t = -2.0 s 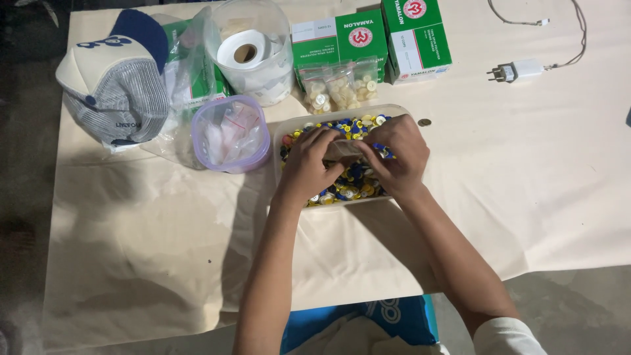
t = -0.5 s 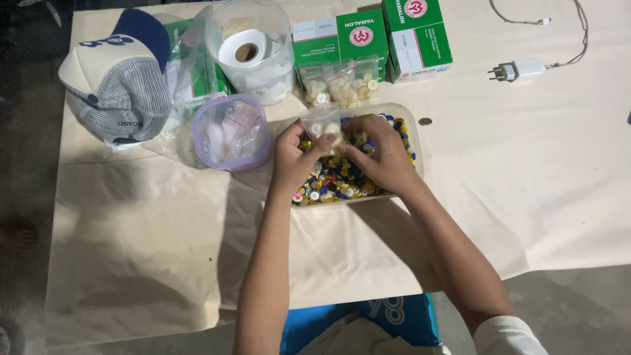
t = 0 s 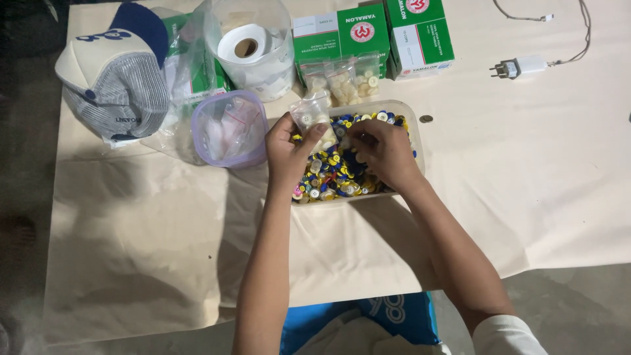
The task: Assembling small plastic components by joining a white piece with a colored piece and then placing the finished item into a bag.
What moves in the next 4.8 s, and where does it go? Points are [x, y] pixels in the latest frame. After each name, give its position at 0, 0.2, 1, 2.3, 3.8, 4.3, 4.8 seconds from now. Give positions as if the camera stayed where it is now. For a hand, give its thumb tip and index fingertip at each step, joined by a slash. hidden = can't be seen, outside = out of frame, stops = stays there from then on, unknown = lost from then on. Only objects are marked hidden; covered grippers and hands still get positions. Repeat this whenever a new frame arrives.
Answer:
small zip bag of white buttons: [314, 120] [312, 121] [311, 119] [339, 140] [295, 137] [304, 130] [325, 132]
left hand: [327, 122]/[314, 127] [320, 120]/[311, 128] [318, 122]/[310, 114] [338, 141]/[349, 131] [282, 111]/[303, 111] [298, 116]/[305, 103] [340, 133]/[335, 109]
right hand: [354, 140]/[349, 131] [357, 135]/[357, 128] [359, 144]/[348, 137] [351, 139]/[355, 138] [342, 147]/[336, 145] [354, 135]/[352, 125] [364, 124]/[364, 126]

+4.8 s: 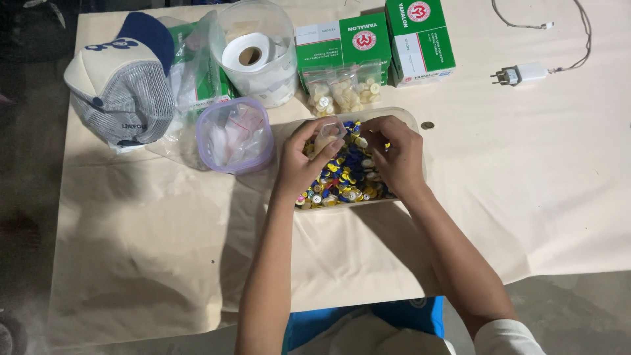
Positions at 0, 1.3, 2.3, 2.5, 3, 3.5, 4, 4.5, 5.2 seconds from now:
small zip bag of white buttons: [326, 139] [332, 140] [345, 137] [339, 135] [336, 138] [343, 138] [340, 147] [346, 149] [372, 87]
left hand: [341, 140]/[336, 116] [337, 142]/[340, 117] [347, 152]/[340, 125] [344, 149]/[333, 125] [346, 150]/[334, 136] [338, 138]/[337, 141] [335, 134]/[335, 134] [351, 152]/[340, 136] [323, 127]/[325, 126]
right hand: [365, 130]/[365, 133] [363, 129]/[364, 131] [344, 162]/[362, 153] [333, 161]/[349, 144] [341, 158]/[343, 132] [343, 157]/[346, 140] [341, 160]/[347, 154] [339, 165]/[341, 153] [372, 95]/[381, 87]

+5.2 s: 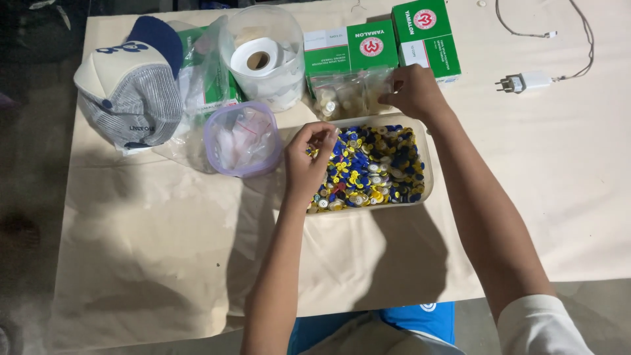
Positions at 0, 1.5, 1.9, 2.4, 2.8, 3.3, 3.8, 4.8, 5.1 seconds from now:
small zip bag of white buttons: [380, 94] [365, 97] hidden hidden hidden [374, 94] stops
left hand: [334, 133]/[335, 132] [331, 133]/[334, 133] [333, 134]/[335, 134] [332, 135]/[333, 136] [330, 134]/[333, 135] [286, 124]/[287, 121] [252, 139]/[252, 139] [359, 152]/[357, 149] [354, 146]/[354, 150]
right hand: [379, 101]/[388, 94] [353, 89]/[358, 88] [354, 92]/[349, 76] [357, 82]/[354, 80] [357, 82]/[355, 79] [376, 144]/[374, 135] [372, 151]/[371, 145] [375, 150]/[376, 140] [360, 161]/[362, 150]

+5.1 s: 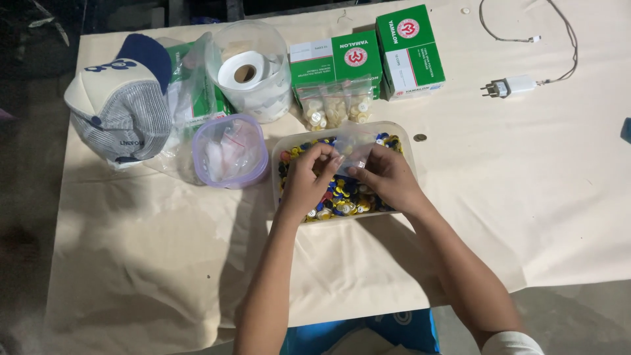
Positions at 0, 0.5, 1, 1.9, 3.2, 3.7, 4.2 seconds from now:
empty clear zip bag: [351, 150] [340, 159] [347, 147] [342, 158] [357, 157] [352, 170] [350, 167]
left hand: [338, 156]/[339, 159] [333, 152]/[332, 158] [342, 164]/[333, 155] [345, 160]/[344, 162] [363, 177]/[360, 145] [359, 187]/[362, 148] [358, 167]/[351, 173]
right hand: [346, 170]/[348, 159] [340, 182]/[341, 177] [354, 173]/[351, 172] [355, 166]/[354, 163] [367, 164]/[366, 164] [362, 165]/[353, 163] [361, 164]/[352, 155]

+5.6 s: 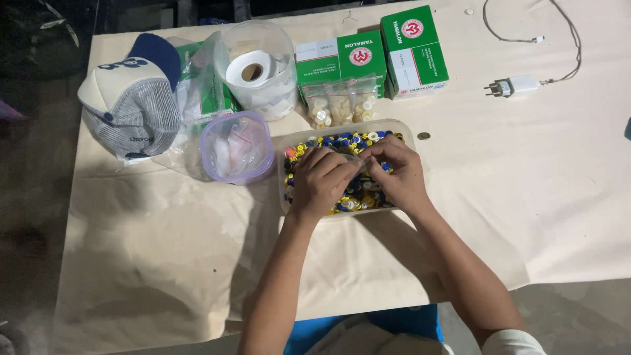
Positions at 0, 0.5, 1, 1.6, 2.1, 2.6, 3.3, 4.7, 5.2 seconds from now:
empty clear zip bag: [354, 163] [354, 164] [357, 164] [352, 155] [363, 150] [345, 154] [351, 163] [257, 147] [261, 149]
left hand: [359, 158]/[353, 174] [359, 161]/[345, 181] [363, 167]/[363, 142] [354, 160]/[350, 139] [348, 156]/[349, 146] [317, 143]/[324, 156] [361, 178]/[359, 142] [241, 147]/[262, 123] [245, 146]/[268, 123]
right hand: [368, 160]/[363, 155] [367, 161]/[361, 156] [373, 156]/[364, 153] [367, 155]/[368, 152] [390, 140]/[383, 149] [362, 156]/[361, 169] [358, 165]/[358, 176] [322, 174]/[321, 165] [314, 179]/[310, 175]

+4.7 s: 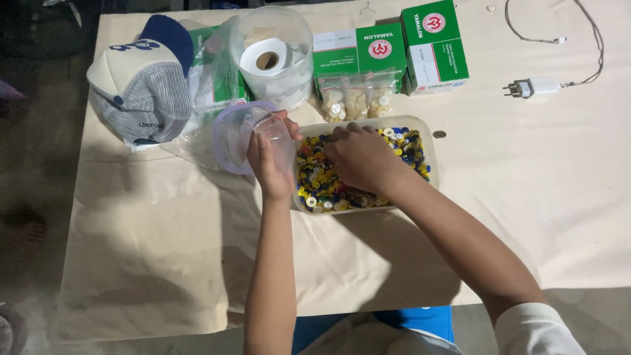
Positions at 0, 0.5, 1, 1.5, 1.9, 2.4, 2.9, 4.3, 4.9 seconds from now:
empty clear zip bag: [275, 138] [279, 140] [280, 138] [280, 141] [282, 139] [281, 139] [278, 139] [282, 138] [293, 142]
left hand: [259, 137]/[281, 114] [264, 136]/[287, 114] [264, 135]/[286, 114] [268, 136]/[288, 115] [268, 136]/[290, 115] [267, 136]/[288, 115] [263, 136]/[286, 115] [269, 137]/[289, 116] [283, 136]/[301, 119]
right hand: [336, 169]/[335, 159] [327, 174]/[322, 169] [339, 172]/[329, 154] [314, 188]/[318, 175] [364, 160]/[354, 160] [400, 155]/[385, 156] [304, 199]/[306, 166] [313, 187]/[315, 156] [338, 177]/[332, 173]

